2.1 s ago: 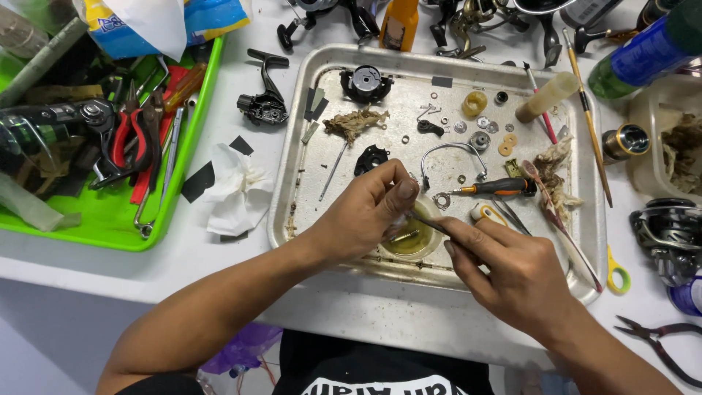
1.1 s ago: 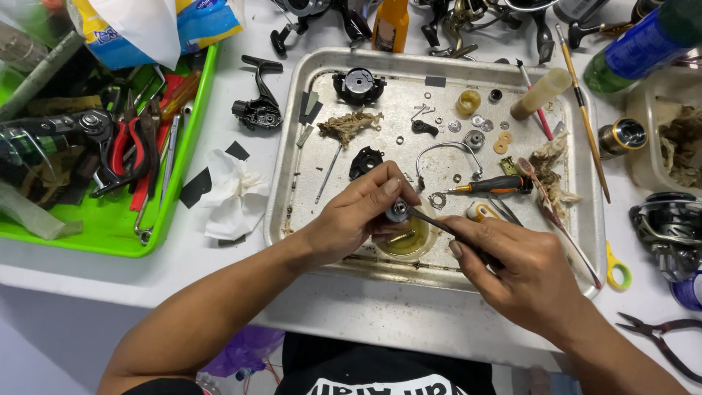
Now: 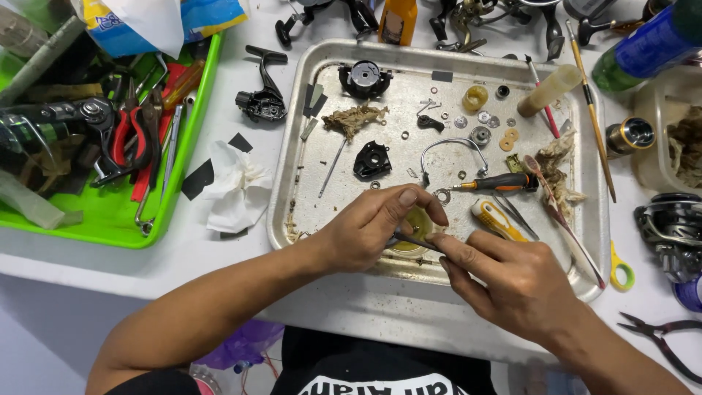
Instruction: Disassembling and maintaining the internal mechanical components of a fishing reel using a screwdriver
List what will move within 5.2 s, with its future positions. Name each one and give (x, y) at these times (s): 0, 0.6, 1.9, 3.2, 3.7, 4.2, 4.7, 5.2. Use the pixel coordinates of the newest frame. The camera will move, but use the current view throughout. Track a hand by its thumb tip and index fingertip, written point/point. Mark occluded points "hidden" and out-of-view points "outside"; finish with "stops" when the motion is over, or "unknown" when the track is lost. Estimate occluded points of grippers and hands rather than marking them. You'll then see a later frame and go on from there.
dark-handled flat screwdriver: (441, 251) (450, 242) (445, 241) (447, 231) (467, 236) (468, 246) (460, 243) (449, 240)
small metal gear with shaft and bearing: (391, 239) (396, 225) (398, 219) (392, 204) (407, 196) (415, 212) (410, 209) (401, 208)
left hand: (416, 198)/(442, 224) (412, 184)/(424, 211) (407, 174)/(423, 216) (394, 170)/(408, 205) (419, 198)/(437, 206) (435, 228)/(442, 208) (431, 220)/(427, 211) (423, 215)/(417, 204)
right hand: (447, 263)/(435, 241) (450, 254)/(433, 231) (447, 253)/(430, 230) (447, 244)/(431, 226) (467, 247)/(450, 229) (469, 257)/(449, 235) (462, 257)/(444, 231) (451, 256)/(439, 229)

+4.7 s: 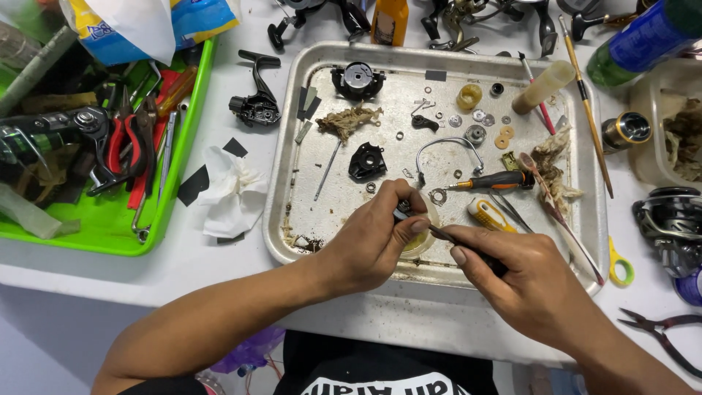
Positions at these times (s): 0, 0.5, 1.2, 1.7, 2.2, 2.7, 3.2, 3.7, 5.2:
left hand: (424, 221)/(420, 211) (416, 215)/(411, 204) (416, 218)/(425, 196) (423, 235)/(425, 223) (423, 230)/(420, 218) (417, 230)/(412, 213) (426, 233)/(431, 210) (425, 228)/(431, 213) (418, 222)/(425, 197)
right hand: (456, 256)/(438, 230) (445, 256)/(433, 228) (459, 245)/(443, 223) (473, 255)/(452, 233) (461, 256)/(444, 233) (451, 258)/(441, 232) (471, 253)/(452, 228) (473, 252)/(454, 227) (459, 245)/(445, 219)

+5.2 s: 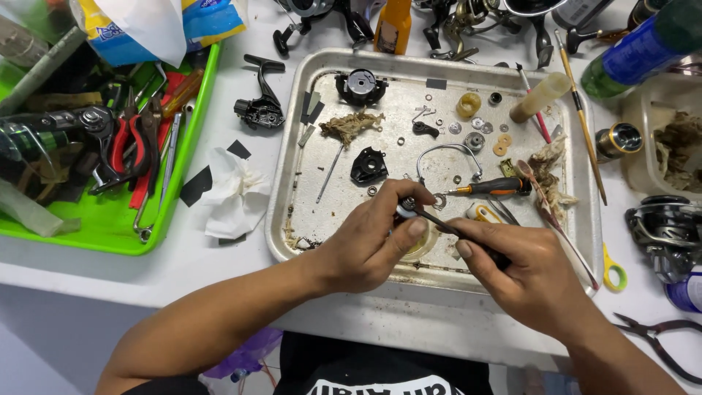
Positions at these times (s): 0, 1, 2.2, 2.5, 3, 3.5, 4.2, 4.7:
dark-handled flat screwdriver: (462, 236) (465, 246) (469, 241) (468, 240) (453, 240) (455, 239) (450, 245) (448, 247)
left hand: (422, 225)/(429, 202) (429, 234)/(430, 221) (430, 230)/(440, 208) (425, 227)/(442, 213) (414, 217)/(418, 210) (420, 229)/(425, 217) (410, 229)/(418, 220) (406, 228)/(413, 222)
right hand: (461, 249)/(447, 223) (467, 260)/(449, 233) (473, 253)/(455, 231) (471, 252)/(452, 231) (453, 253)/(441, 228) (453, 249)/(444, 229) (451, 258)/(442, 237) (450, 259)/(432, 243)

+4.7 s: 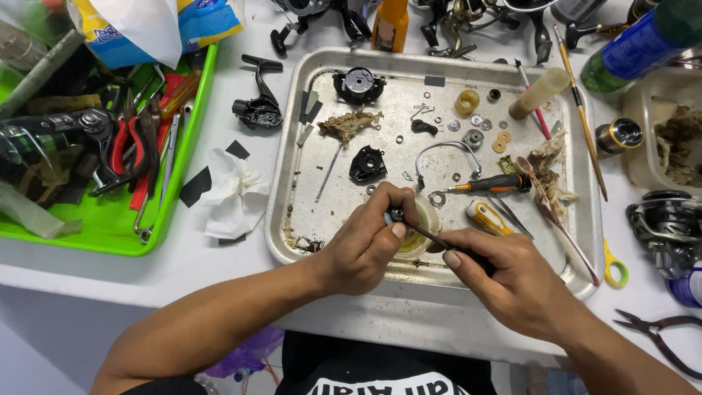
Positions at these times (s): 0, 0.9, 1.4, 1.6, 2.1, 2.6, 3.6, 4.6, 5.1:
dark-handled flat screwdriver: (446, 245) (452, 221) (445, 217) (446, 220) (446, 233) (468, 222) (457, 233) (456, 235) (466, 225)
small metal gear with shaft and bearing: (395, 216) (420, 231) (427, 234) (427, 239) (429, 244) (408, 198) (404, 198) (404, 198) (410, 203)
left hand: (403, 226)/(410, 220) (432, 251)/(435, 169) (429, 249)/(428, 217) (434, 252)/(431, 225) (438, 256)/(436, 238) (416, 221)/(421, 183) (407, 209)/(423, 200) (407, 208)/(422, 199) (403, 204)/(421, 195)
right hand: (448, 257)/(430, 241) (431, 246)/(440, 223) (437, 243)/(442, 226) (437, 247)/(442, 229) (438, 252)/(444, 238) (470, 230)/(466, 212) (462, 242)/(453, 232) (464, 241)/(450, 234) (467, 235)/(462, 218)

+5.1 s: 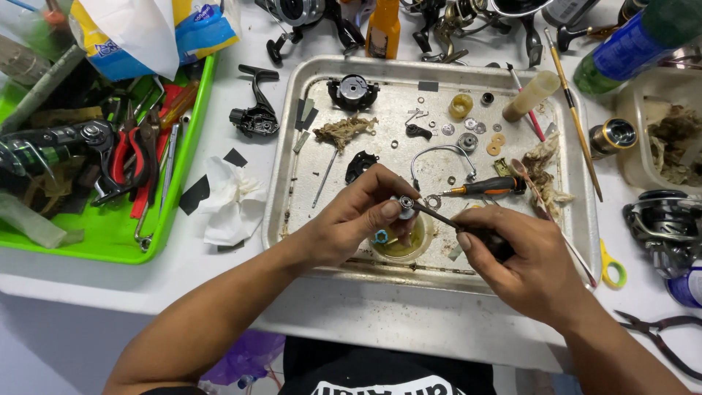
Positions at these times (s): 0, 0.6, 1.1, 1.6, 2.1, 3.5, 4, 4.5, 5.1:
dark-handled flat screwdriver: (461, 228) (448, 238) (448, 243) (454, 222) (455, 225) (455, 224) (461, 229) stops
small metal gear with shaft and bearing: (404, 207) (390, 217) (393, 219) (396, 184) (405, 190) (404, 189) (408, 195) stops
left hand: (396, 209)/(415, 199) (391, 198)/(401, 207) (392, 199)/(403, 215) (390, 189)/(401, 174) (404, 201)/(411, 175) (407, 209)/(402, 179) (407, 215)/(408, 185) (408, 216)/(405, 187) (402, 203)/(416, 178)
right hand: (462, 238)/(457, 222) (451, 249)/(445, 234) (453, 251)/(443, 248) (458, 232)/(453, 213) (454, 236)/(452, 219) (459, 236)/(454, 220) (466, 242)/(459, 223) (463, 242)/(454, 232) (466, 241)/(459, 219)

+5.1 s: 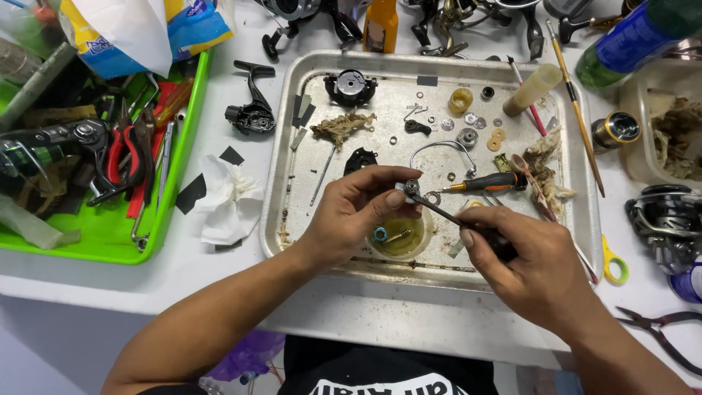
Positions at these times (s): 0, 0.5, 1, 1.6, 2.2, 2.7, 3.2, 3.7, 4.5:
dark-handled flat screwdriver: (461, 224) (461, 225) (461, 224) (461, 224) (459, 222) (455, 227) (454, 227) (457, 230) (487, 202)
left hand: (401, 200)/(416, 175) (403, 204)/(405, 176) (404, 206)/(404, 178) (406, 209)/(404, 182) (404, 206)/(402, 180) (402, 206)/(402, 180) (399, 204)/(414, 187) (396, 202)/(410, 187) (414, 220)/(420, 191)
right hand: (466, 238)/(459, 216) (467, 239)/(457, 219) (466, 238)/(458, 219) (465, 237)/(458, 218) (462, 235)/(457, 218) (458, 238)/(452, 224) (455, 240)/(450, 220) (458, 239)/(451, 226) (480, 219)/(477, 214)

